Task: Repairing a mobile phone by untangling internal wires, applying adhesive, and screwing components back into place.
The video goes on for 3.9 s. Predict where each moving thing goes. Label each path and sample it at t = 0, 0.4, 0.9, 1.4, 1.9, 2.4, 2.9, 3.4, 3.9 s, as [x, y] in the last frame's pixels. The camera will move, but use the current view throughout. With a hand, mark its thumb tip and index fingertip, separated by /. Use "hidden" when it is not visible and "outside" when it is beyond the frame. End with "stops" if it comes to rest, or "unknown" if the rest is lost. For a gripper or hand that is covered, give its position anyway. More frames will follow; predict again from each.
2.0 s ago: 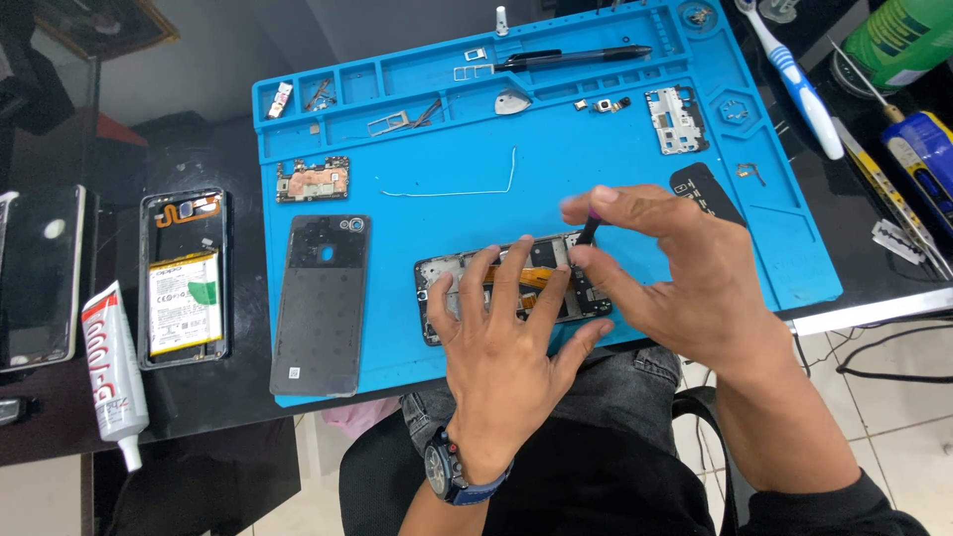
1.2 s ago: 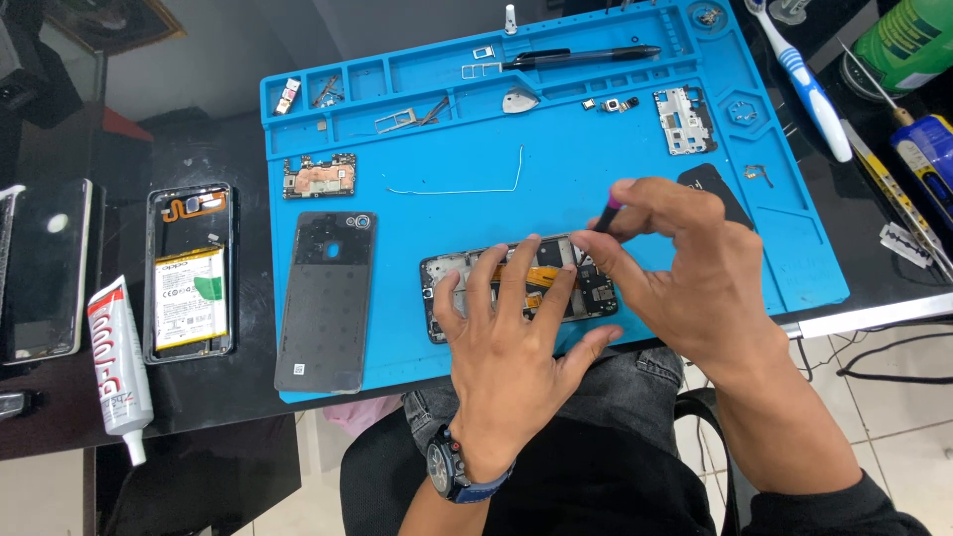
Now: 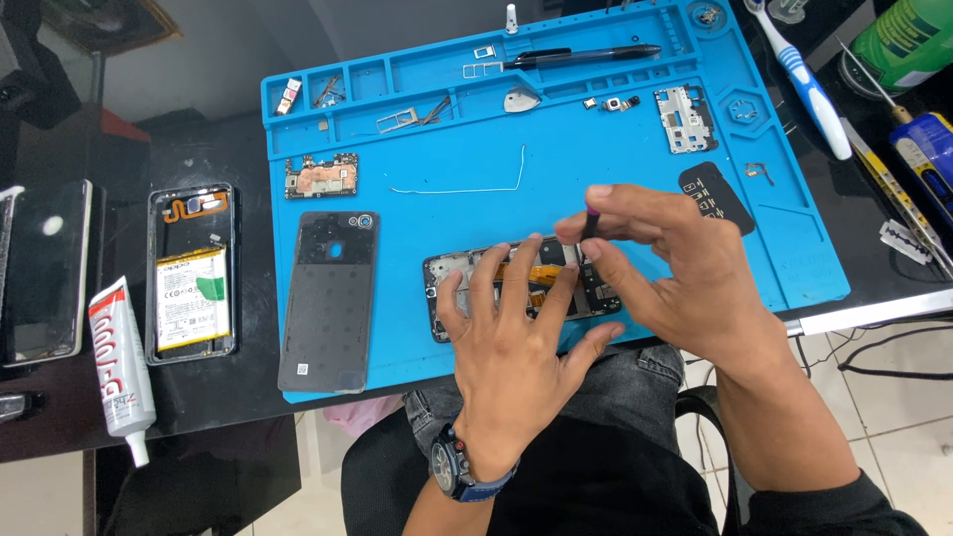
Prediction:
black screwdriver with purple cap: [590, 226] [604, 226] [615, 224] [639, 207] [669, 188] [666, 188] [661, 188] [625, 187] [635, 184]
right hand: [591, 253]/[595, 198] [590, 257]/[628, 192] [592, 259]/[646, 186] [605, 235]/[678, 182] [634, 203]/[731, 155] [629, 205]/[723, 160] [624, 207]/[712, 154] [606, 218]/[651, 155] [605, 205]/[672, 150]

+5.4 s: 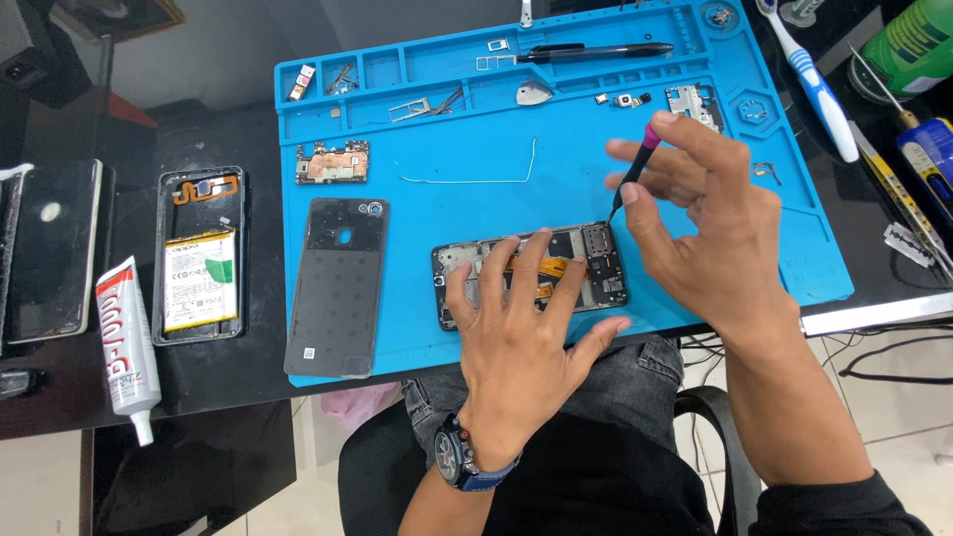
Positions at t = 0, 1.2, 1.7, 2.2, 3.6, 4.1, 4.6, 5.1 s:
black screwdriver with purple cap: [633, 173] [647, 175] [634, 178] [652, 183] [629, 175] hidden hidden hidden
left hand: [629, 319]/[578, 263] [629, 320]/[579, 264] [627, 321]/[580, 262] [627, 321]/[587, 277] [623, 319]/[571, 285] stops
right hand: [627, 187]/[658, 129] [620, 200]/[683, 134] [615, 204]/[658, 143] [618, 205]/[688, 149] [609, 199]/[653, 131] outside outside [700, 33]/outside

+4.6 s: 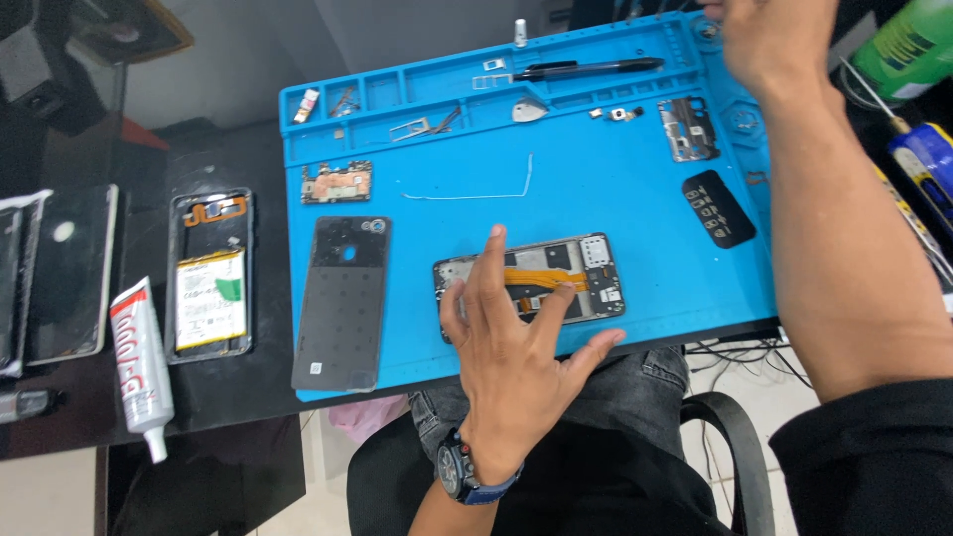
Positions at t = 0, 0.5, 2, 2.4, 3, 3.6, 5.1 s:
B-7000 glue tube: [140, 362] [140, 362] [140, 362] [140, 362] [140, 362] [140, 362] [593, 131]
orange flex ribbon cable: [542, 277] [542, 277] [542, 277] [542, 277] [524, 276] [575, 253] [541, 273]
left hand: [619, 331]/[571, 294] [619, 331]/[570, 292] [504, 305]/[488, 272] [501, 307]/[488, 275] [483, 303]/[490, 275] [350, 359]/[327, 372] [485, 191]/[471, 156]
right hand: outside [688, 45]/[695, 8] unknown

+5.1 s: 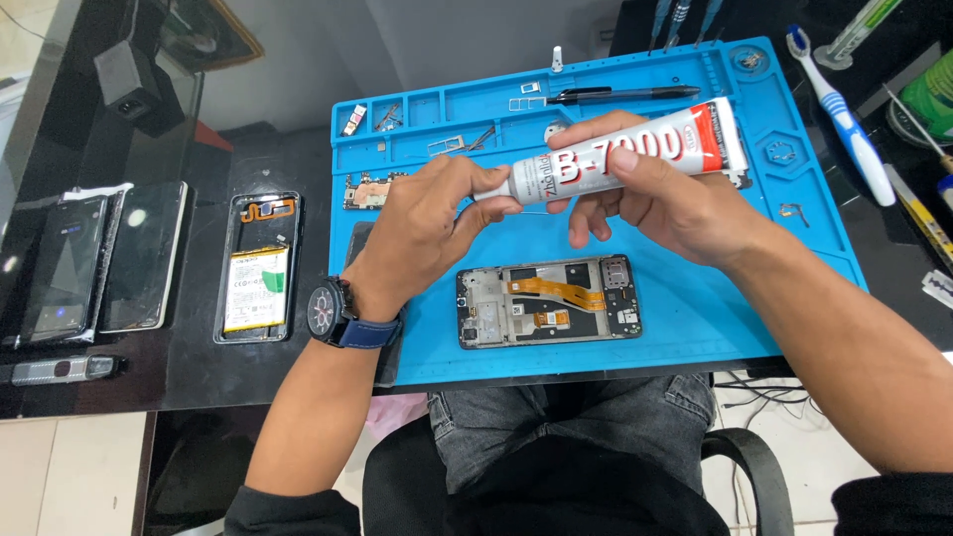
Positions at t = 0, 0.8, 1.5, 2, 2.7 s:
B-7000 glue tube: [619, 158] [641, 161] [627, 212] [630, 211] [634, 208]
orange flex ribbon cable: [558, 290] [562, 287] [602, 274] [609, 265] [630, 249]
left hand: [511, 209]/[500, 176] [532, 310]/[525, 292] [534, 323]/[585, 297] [518, 286]/[509, 283] [496, 288]/[529, 272]
right hand: [612, 159]/[555, 143] [586, 233]/[589, 145] [616, 287]/[573, 204] [613, 282]/[574, 201] [617, 277]/[578, 200]

